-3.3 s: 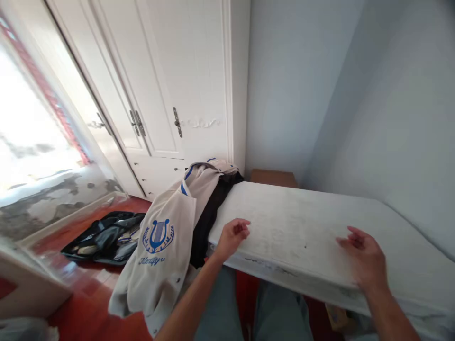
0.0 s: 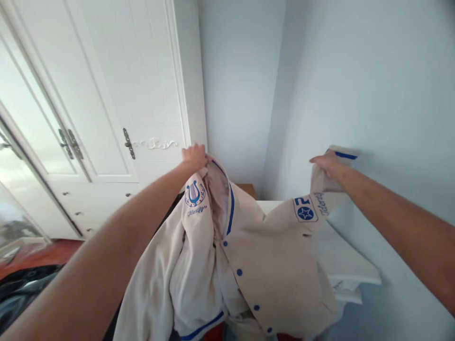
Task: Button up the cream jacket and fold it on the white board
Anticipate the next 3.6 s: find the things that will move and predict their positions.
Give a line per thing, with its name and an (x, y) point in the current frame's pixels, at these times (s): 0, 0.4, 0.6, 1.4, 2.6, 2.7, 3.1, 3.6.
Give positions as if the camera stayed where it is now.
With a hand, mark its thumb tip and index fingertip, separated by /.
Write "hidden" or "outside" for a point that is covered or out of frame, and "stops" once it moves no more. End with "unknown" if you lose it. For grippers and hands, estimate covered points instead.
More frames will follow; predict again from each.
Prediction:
cream varsity jacket with blue trim: (231, 260) (235, 268) (232, 271) (213, 268) (234, 271) (236, 262) (240, 233) (239, 257)
left hand: (213, 154)/(202, 154) (188, 223)/(183, 208) (168, 252)/(162, 231) (128, 200)/(134, 199) (189, 232)/(186, 234) (186, 218)/(182, 223) (192, 169)/(190, 169) (219, 241)/(218, 226)
right hand: (303, 169)/(314, 162) (273, 281)/(265, 241) (274, 262)/(272, 238) (222, 222)/(223, 222) (256, 236)/(263, 237) unknown

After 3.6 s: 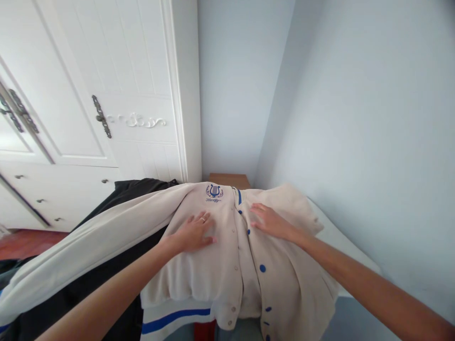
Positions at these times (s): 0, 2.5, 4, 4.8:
cream varsity jacket with blue trim: (238, 256) (232, 250) (231, 257) (231, 269)
left hand: (215, 238)/(214, 221) (217, 246)/(215, 229) outside outside
right hand: (253, 223)/(249, 210) (232, 169)/(239, 166) (302, 338)/(299, 321) outside/(247, 333)

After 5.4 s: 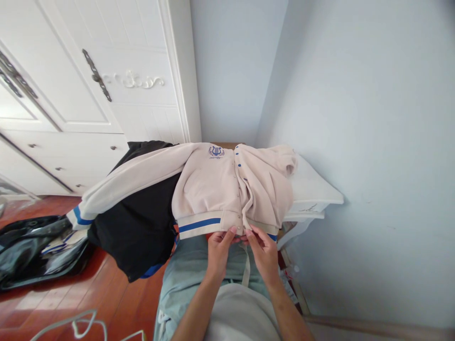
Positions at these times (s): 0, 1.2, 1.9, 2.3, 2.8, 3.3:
left hand: (236, 228)/(237, 229) (239, 231)/(241, 237) (239, 237)/(237, 231) (243, 240)/(239, 228) (242, 237)/(238, 224) (235, 221)/(236, 221)
right hand: (247, 232)/(244, 225) (248, 233)/(241, 227) (241, 237)/(240, 225) (247, 227)/(243, 221) (248, 229)/(240, 223) (245, 221)/(247, 211)

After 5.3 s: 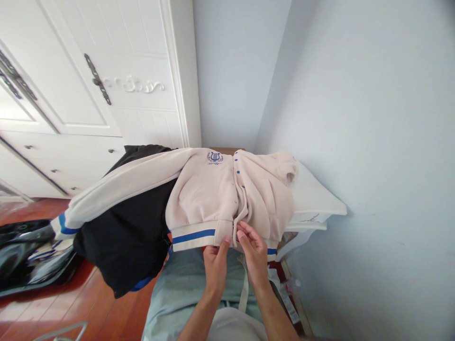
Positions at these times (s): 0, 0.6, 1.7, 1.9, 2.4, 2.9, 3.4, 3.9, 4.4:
left hand: (230, 236)/(230, 236) (227, 245)/(224, 232) (227, 206)/(231, 198) (226, 207)/(229, 197) (225, 209)/(228, 199) (234, 201)/(232, 197) (234, 202)/(235, 195) (237, 191)/(234, 189) (236, 194)/(237, 193)
right hand: (239, 232)/(238, 223) (235, 230)/(240, 218) (233, 207)/(234, 197) (232, 207)/(233, 198) (231, 206)/(233, 199) (242, 207)/(249, 197) (243, 197)/(253, 192) (243, 188)/(249, 184) (242, 189)/(248, 186)

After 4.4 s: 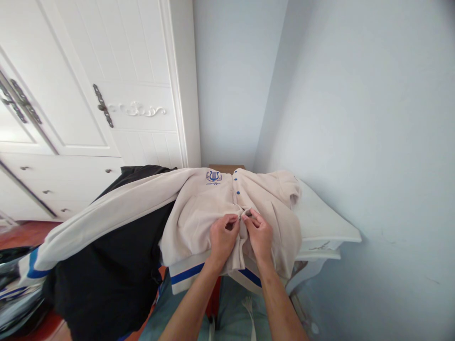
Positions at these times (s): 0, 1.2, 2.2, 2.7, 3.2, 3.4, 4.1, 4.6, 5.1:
left hand: (237, 221)/(238, 219) (233, 226)/(229, 209) (233, 210)/(230, 201) (230, 203)/(226, 198) (228, 201)/(222, 198) (229, 203)/(223, 199) (231, 205)/(226, 203) (227, 205)/(226, 200) (224, 205)/(222, 197)
right hand: (244, 215)/(249, 210) (241, 221)/(248, 210) (236, 207)/(243, 208) (236, 198)/(238, 191) (237, 201)/(238, 198) (236, 202)/(237, 199) (236, 203)/(237, 201) (231, 204)/(233, 202) (230, 206)/(232, 199)

